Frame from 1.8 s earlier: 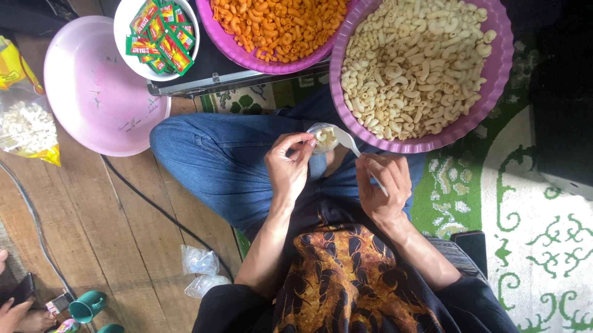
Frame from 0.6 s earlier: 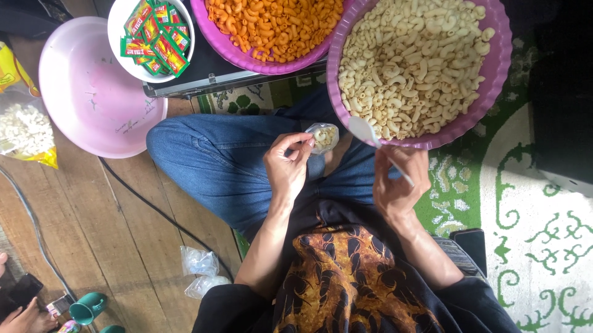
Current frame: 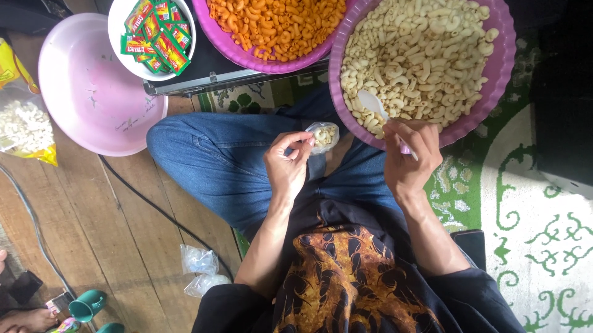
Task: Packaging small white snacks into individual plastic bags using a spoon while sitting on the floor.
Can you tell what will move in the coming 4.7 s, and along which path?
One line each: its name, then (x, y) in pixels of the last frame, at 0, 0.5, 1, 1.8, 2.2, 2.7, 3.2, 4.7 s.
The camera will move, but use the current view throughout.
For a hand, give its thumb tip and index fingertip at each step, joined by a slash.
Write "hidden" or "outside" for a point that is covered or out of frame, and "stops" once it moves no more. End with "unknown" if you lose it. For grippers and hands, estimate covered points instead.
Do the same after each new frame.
white plastic spoon: (385, 117) (381, 128) (382, 122) (384, 130) (384, 130) (383, 131) (378, 139) (387, 146)
right hand: (386, 122)/(389, 122) (379, 134)/(378, 134) (381, 127)/(385, 128) (388, 138)/(394, 134) (387, 135)/(391, 133) (388, 136)/(393, 134) (384, 145)/(387, 144) (393, 153)/(394, 154)

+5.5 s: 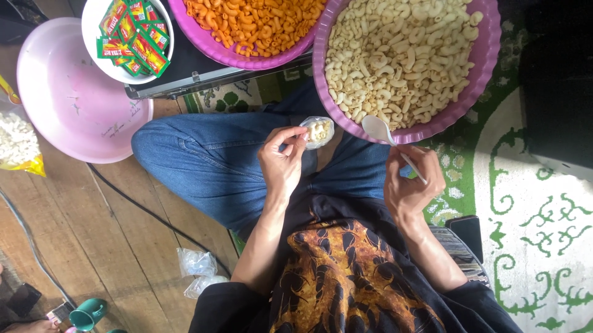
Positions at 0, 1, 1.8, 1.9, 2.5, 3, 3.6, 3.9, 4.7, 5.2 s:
white plastic spoon: (391, 142) (382, 132) (385, 132) (386, 132) (378, 140) (357, 149) (350, 152) (353, 154) (385, 134) (378, 126)
right hand: (399, 148)/(401, 148) (384, 134)/(387, 136) (389, 134)/(394, 136) (389, 133)/(395, 135) (382, 143)/(387, 144) (357, 154)/(364, 154) (352, 157)/(351, 159) (354, 158)/(354, 161) (391, 140)/(393, 139) (380, 130)/(386, 133)

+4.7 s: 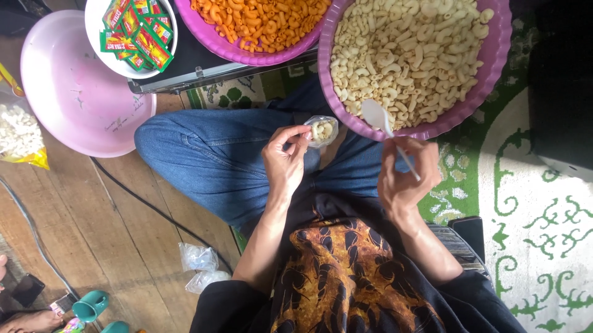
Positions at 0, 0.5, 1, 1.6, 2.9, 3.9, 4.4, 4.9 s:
white plastic spoon: (389, 133) (382, 126) (381, 128) (385, 127) (343, 164) (346, 163) (409, 132) (422, 135)
right hand: (395, 140)/(397, 139) (384, 130)/(391, 132) (383, 130)/(389, 132) (391, 133)/(396, 135) (343, 172)/(343, 174) (346, 171)/(347, 172) (414, 138)/(416, 138) (427, 139)/(429, 141)

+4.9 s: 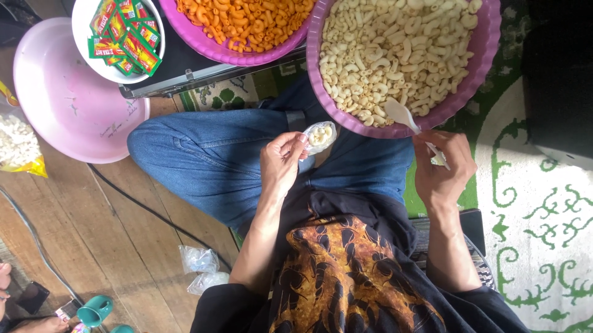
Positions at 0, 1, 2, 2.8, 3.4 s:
white plastic spoon: (414, 129) (407, 125) (352, 147) (348, 153) (399, 132)
right hand: (419, 132)/(421, 134) (411, 127)/(419, 127) (355, 153)/(362, 151) (351, 161)/(351, 162) (403, 138)/(407, 135)

